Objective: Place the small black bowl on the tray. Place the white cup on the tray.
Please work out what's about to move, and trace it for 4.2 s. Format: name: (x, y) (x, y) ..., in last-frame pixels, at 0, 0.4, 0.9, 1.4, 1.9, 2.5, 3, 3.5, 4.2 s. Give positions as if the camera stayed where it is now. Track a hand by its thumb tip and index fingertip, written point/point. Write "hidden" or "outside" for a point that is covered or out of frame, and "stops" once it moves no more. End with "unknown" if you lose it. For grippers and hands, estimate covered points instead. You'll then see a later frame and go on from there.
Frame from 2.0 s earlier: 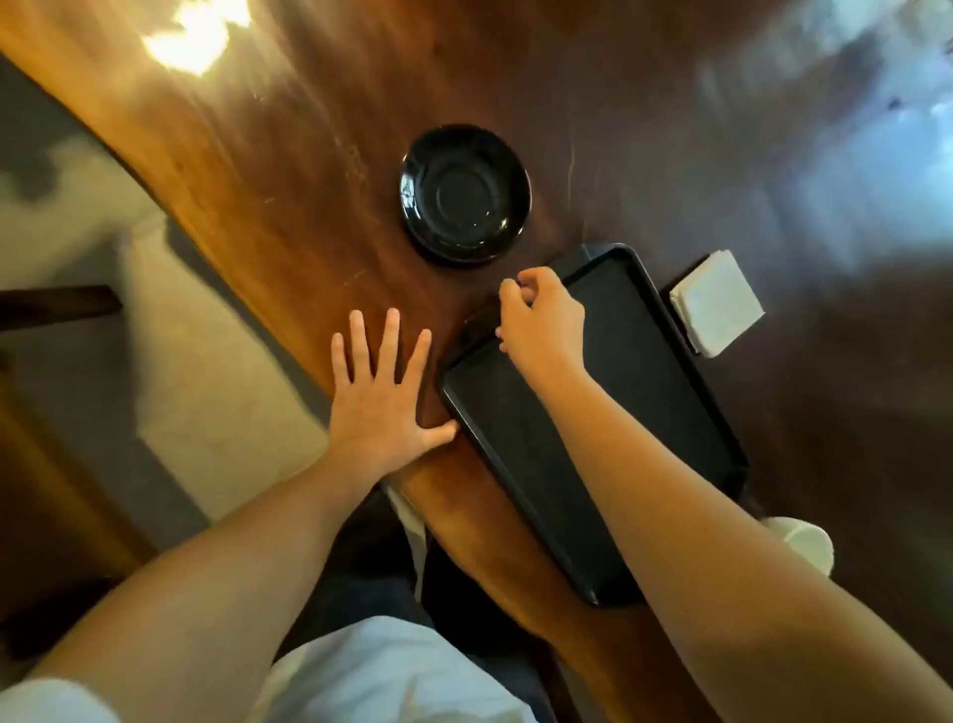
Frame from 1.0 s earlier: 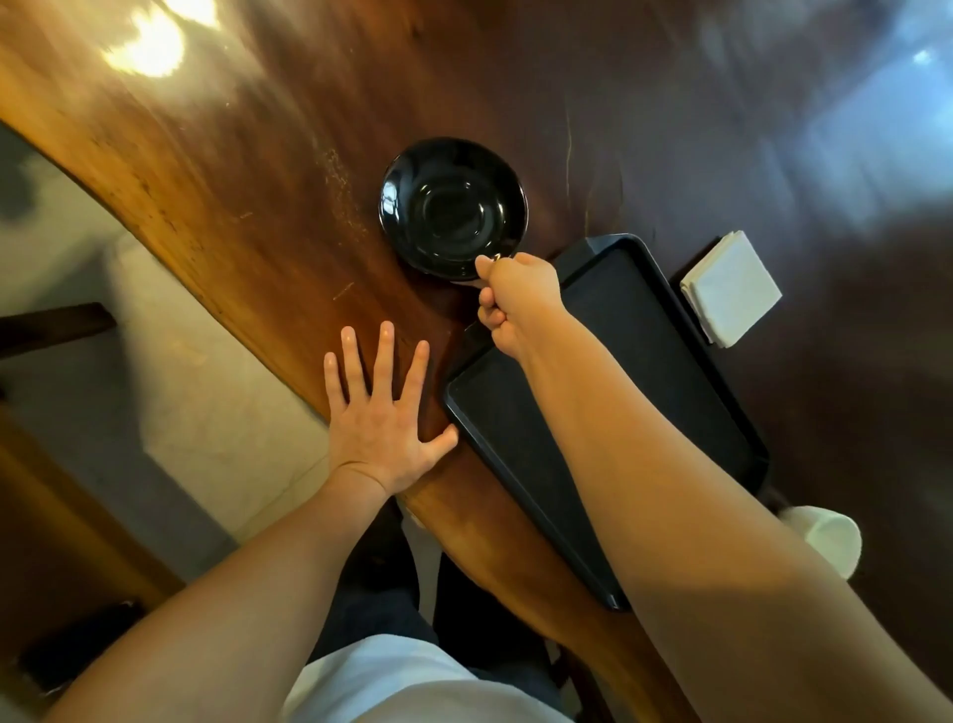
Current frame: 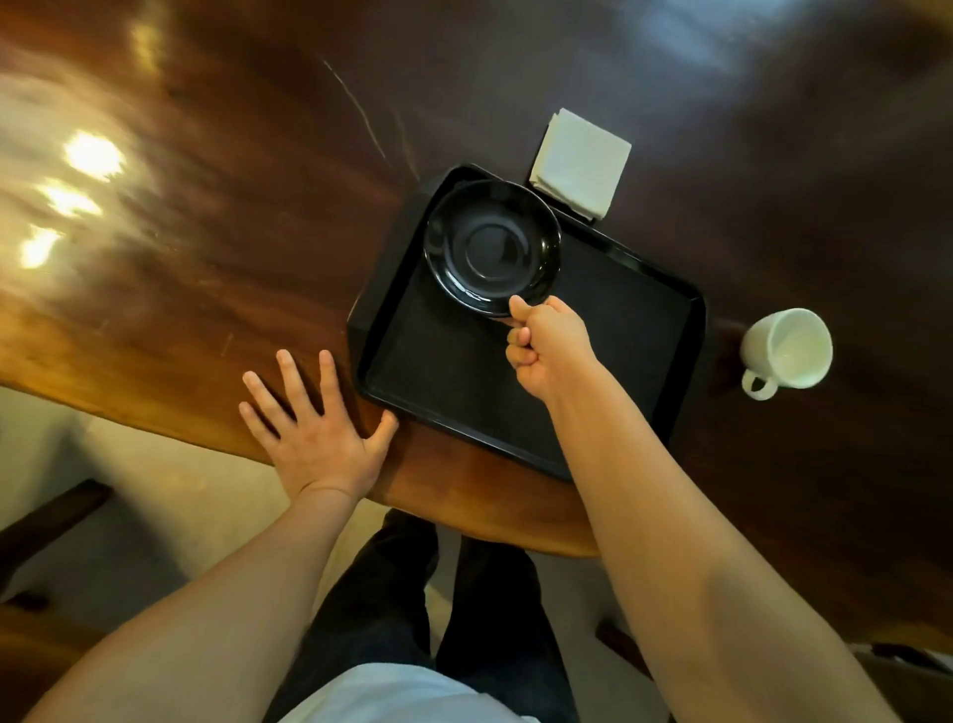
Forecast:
white cup: (788, 349) (788, 349) (788, 349) (788, 349) (788, 349) (788, 349) (793, 346) (803, 343) (716, 302)
right hand: (514, 317)/(522, 310) (523, 320)/(530, 311) (510, 312)/(515, 306) (506, 306)/(503, 306) (602, 333)/(597, 331) (756, 391)/(759, 403) (766, 370)/(744, 374) (762, 368)/(743, 367) (683, 344)/(661, 347)

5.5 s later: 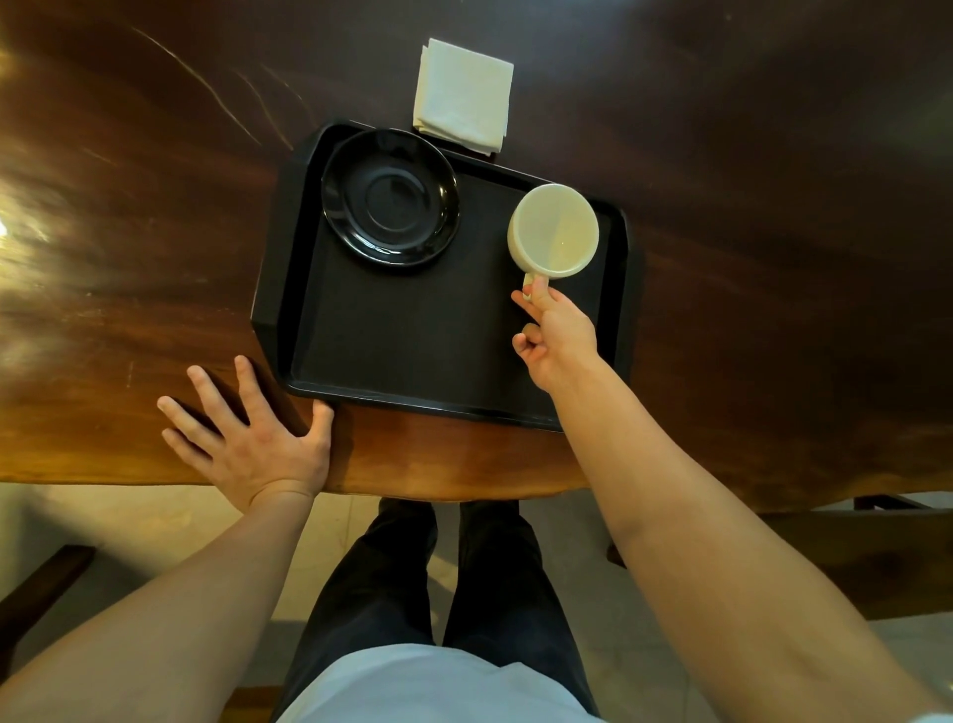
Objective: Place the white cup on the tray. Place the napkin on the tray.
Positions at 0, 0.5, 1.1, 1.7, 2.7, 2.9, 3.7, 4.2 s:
folded white napkin: (463, 97) (463, 97) (463, 97) (460, 87) (493, 94) (492, 160) (458, 348) (462, 347)
right hand: (538, 281)/(526, 291) (575, 282)/(576, 286) (497, 102)/(503, 100) (455, 120)/(501, 115) (492, 134)/(502, 97) (492, 198)/(495, 162) (461, 372)/(466, 339) (469, 371)/(475, 347)

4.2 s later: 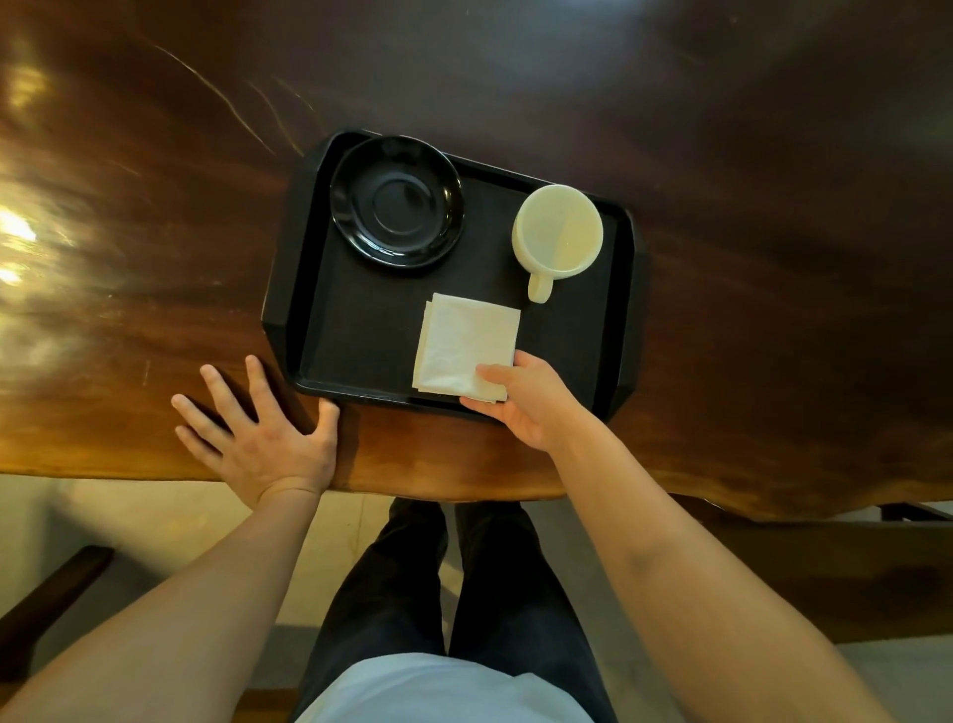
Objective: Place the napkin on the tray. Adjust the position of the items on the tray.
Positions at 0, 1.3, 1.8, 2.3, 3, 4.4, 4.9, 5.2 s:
white cup: (557, 233) (557, 233) (561, 227) (580, 222) (611, 217) stops
right hand: (475, 371)/(481, 348) (566, 299)/(557, 306) (543, 282)/(530, 290) (567, 276)/(560, 284) (594, 267)/(590, 277) (422, 263)/(413, 273) (409, 265)/(401, 273) (424, 256)/(422, 264)

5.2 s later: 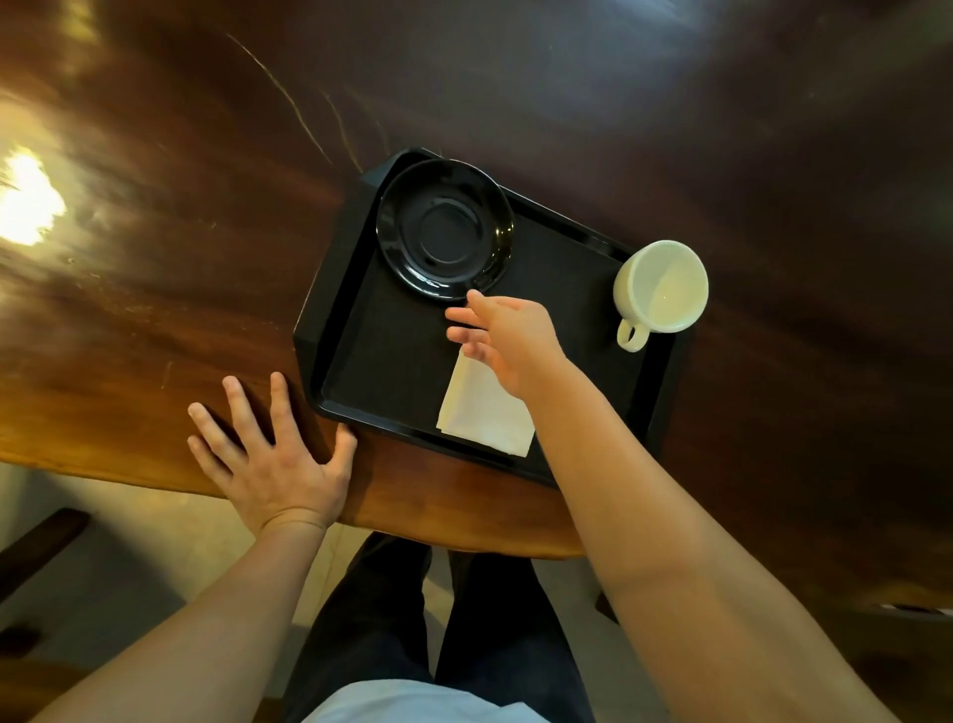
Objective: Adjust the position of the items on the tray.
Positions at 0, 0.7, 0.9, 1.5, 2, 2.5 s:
folded white napkin: (490, 398) (483, 394) (490, 378) (534, 364) (526, 376) (530, 375)
left hand: (341, 426)/(268, 380) (341, 426)/(269, 381) (341, 425)/(267, 381) (340, 424)/(268, 381) (338, 424)/(268, 381) (329, 432)/(274, 401)
right hand: (472, 298)/(468, 304) (531, 379)/(534, 367) (544, 371)/(545, 367) (585, 375)/(585, 367) (572, 388)/(573, 383) (588, 419)/(598, 401)

